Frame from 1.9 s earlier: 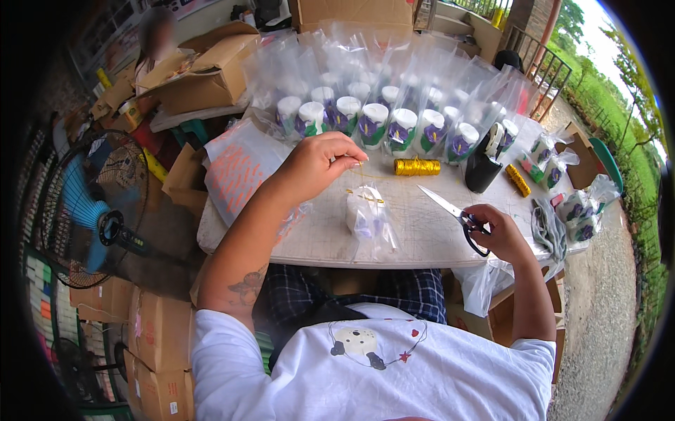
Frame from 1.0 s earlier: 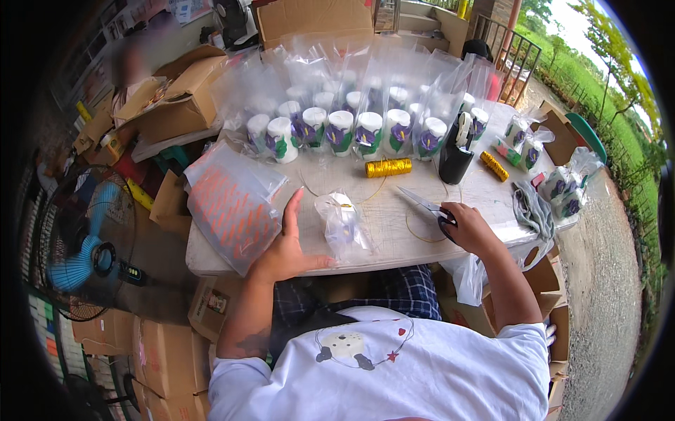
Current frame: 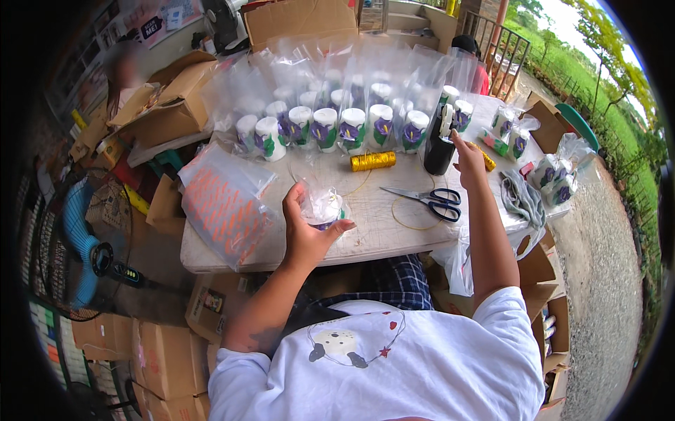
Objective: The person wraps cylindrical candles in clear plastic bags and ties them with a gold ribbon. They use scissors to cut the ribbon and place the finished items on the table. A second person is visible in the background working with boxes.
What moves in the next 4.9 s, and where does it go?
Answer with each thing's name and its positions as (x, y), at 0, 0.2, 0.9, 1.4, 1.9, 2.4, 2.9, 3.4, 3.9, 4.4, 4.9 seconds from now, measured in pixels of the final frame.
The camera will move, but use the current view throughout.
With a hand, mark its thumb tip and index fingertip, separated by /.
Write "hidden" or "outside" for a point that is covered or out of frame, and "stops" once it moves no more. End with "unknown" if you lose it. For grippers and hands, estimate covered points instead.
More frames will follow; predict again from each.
bagged white candle with purple flower: (322, 209) (323, 209) (308, 191) (293, 199) (299, 193) (301, 205) (314, 199) (311, 181) (296, 179) (271, 176) (270, 179)
left hand: (348, 220)/(307, 186) (350, 223)/(310, 191) (282, 180)/(296, 164) (279, 203)/(279, 154) (259, 187)/(293, 156) (318, 200)/(295, 186) (326, 209)/(317, 166) (296, 158)/(284, 153) (266, 170)/(264, 154) (281, 174)/(258, 154) (283, 179)/(256, 157)
right hand: (455, 133)/(451, 143) (450, 130)/(447, 136) (453, 159)/(448, 157) (350, 194)/(350, 196) (335, 200)/(318, 191) (446, 136)/(454, 139) (445, 142)/(445, 146) (401, 182)/(418, 165) (335, 201)/(354, 158) (334, 229)/(334, 212) (327, 212)/(336, 202)

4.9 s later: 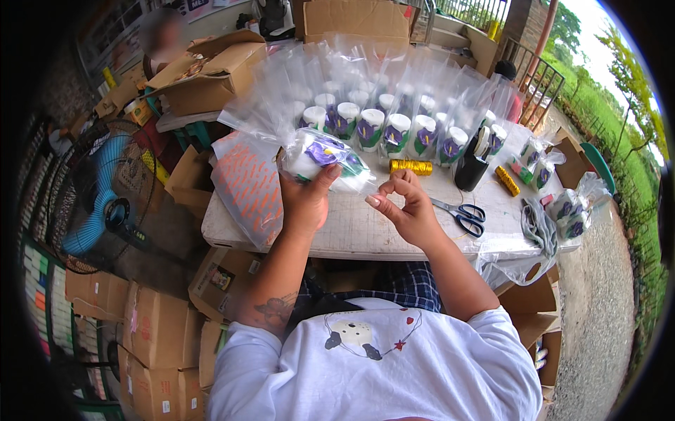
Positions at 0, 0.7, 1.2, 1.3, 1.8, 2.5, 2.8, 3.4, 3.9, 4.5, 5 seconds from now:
bagged white candle with purple flower: (329, 162) (326, 162) (351, 185) (359, 186) (468, 203) (539, 175) stops
bagged white candle with purple flower: (451, 146) (451, 146) (451, 146) (451, 146) (451, 146) (451, 146) (451, 146) (451, 149) (457, 149) (403, 209) (373, 204)
left hand: (337, 166)/(311, 140) (323, 156)/(310, 139) (340, 182)/(339, 162) (353, 189)/(349, 164) (450, 235)/(439, 174) (372, 224)/(368, 201) (375, 224)/(372, 204) (380, 225)/(375, 212) (380, 224)/(374, 212) (383, 234)/(361, 176) (378, 220)/(362, 182)
right hand: (370, 206)/(379, 198) (379, 212)/(381, 205) (374, 210)/(383, 201) (379, 213)/(388, 199) (440, 226)/(461, 191) (522, 179)/(549, 183) (526, 185)/(553, 188) (446, 127)/(485, 114) (475, 115)/(469, 119) (429, 158)/(414, 153) (402, 196)/(404, 148)

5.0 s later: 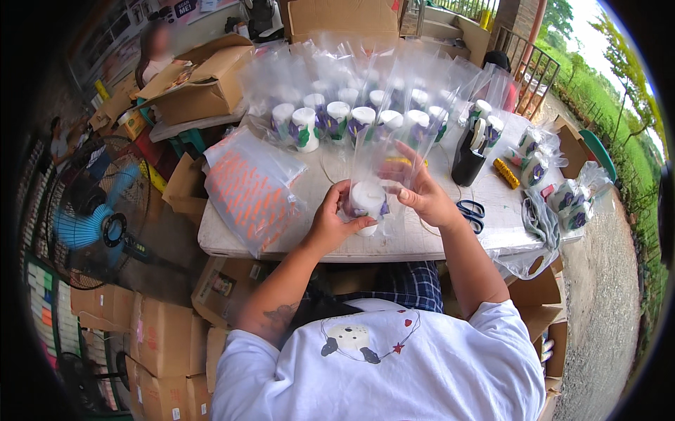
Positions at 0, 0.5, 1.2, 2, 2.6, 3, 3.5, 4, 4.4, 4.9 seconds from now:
length of thin gold ribbon: (328, 176) (328, 176) (359, 154) (356, 207) (346, 207) (367, 200) (366, 200) (373, 190) (363, 201) (363, 208)
left hand: (372, 221)/(355, 182) (333, 190)/(332, 171) (350, 154)/(352, 152) (317, 171)/(329, 157) (305, 170)/(306, 160) (338, 160)/(339, 157) (352, 156)/(354, 155) (359, 159)/(359, 157) (321, 184)/(322, 183) (328, 186)/(330, 180)
right hand: (394, 197)/(395, 146) (415, 188)/(407, 170) (369, 167)/(364, 153) (447, 204)/(450, 196) (415, 230)/(411, 222) (418, 178)/(412, 174) (397, 164)/(387, 158) (381, 151)/(372, 141) (391, 157)/(383, 149) (397, 163)/(391, 151)

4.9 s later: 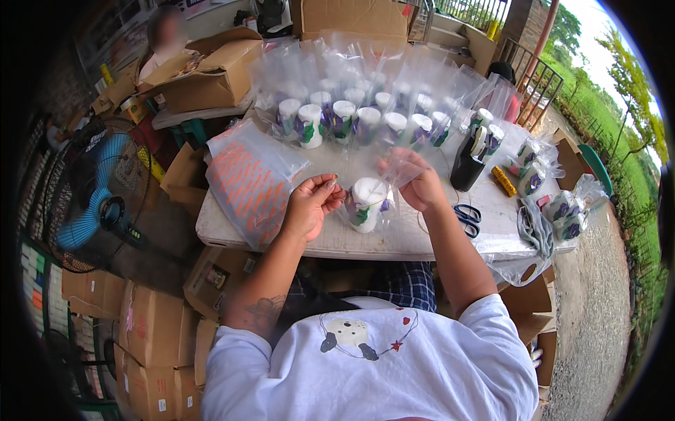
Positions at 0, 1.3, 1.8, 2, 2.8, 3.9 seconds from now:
length of thin gold ribbon: (369, 203) (366, 201) (365, 182) (366, 176) stops
left hand: (330, 183)/(333, 177) (372, 166)/(373, 164) (370, 158)/(367, 158) (371, 160)/(365, 158) (366, 166)/(364, 171) (363, 163)/(372, 171)
right hand: (400, 165)/(394, 153) (387, 136)/(376, 138) (383, 203)/(377, 207) (376, 177)/(371, 162) (377, 177)/(375, 174) (378, 181)/(374, 167)

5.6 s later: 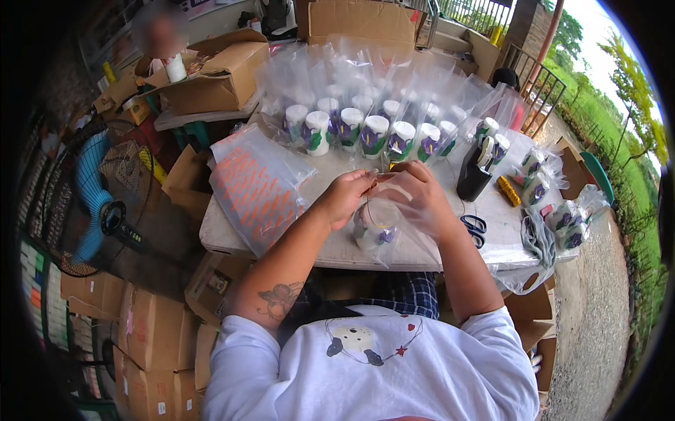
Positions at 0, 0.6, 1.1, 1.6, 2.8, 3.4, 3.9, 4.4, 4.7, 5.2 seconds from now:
left hand: (374, 174)/(385, 178) (374, 174)/(383, 179) (363, 169)/(369, 173) (336, 164)/(345, 171) (360, 186)/(359, 183) (360, 175)/(367, 177) (368, 188)/(368, 183) (375, 195)/(373, 181) (375, 196)/(375, 188) (374, 193)/(371, 188)
right hand: (393, 197)/(388, 179) (399, 195)/(387, 181) (398, 177)/(399, 167) (413, 165)/(411, 167) (406, 193)/(405, 190) (402, 180)/(395, 181) (390, 184)/(388, 183) (390, 194)/(396, 187) (389, 195)/(398, 184) (390, 198)/(388, 190)

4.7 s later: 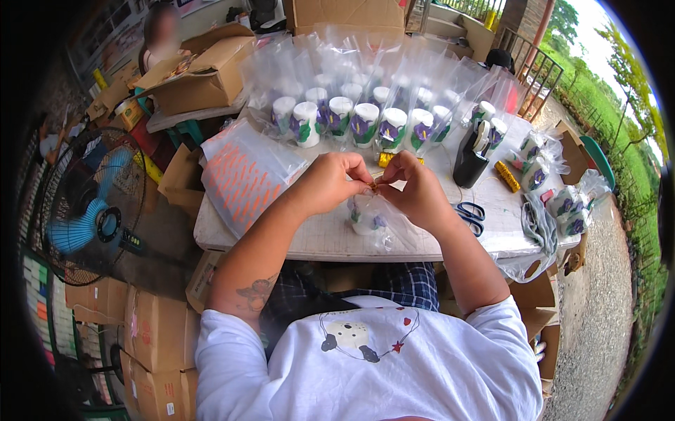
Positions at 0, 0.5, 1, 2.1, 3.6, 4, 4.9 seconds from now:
left hand: (366, 191)/(366, 182) (366, 188)/(361, 182) (367, 185)/(360, 182) (367, 179)/(362, 165) (365, 185)/(356, 150) (357, 188)/(352, 152) (350, 187)/(360, 168)
right hand: (380, 189)/(389, 177) (381, 191)/(379, 183) (381, 191)/(380, 183) (381, 190)/(379, 185) (388, 197)/(386, 184) (392, 204)/(391, 191) (473, 227)/(472, 212)

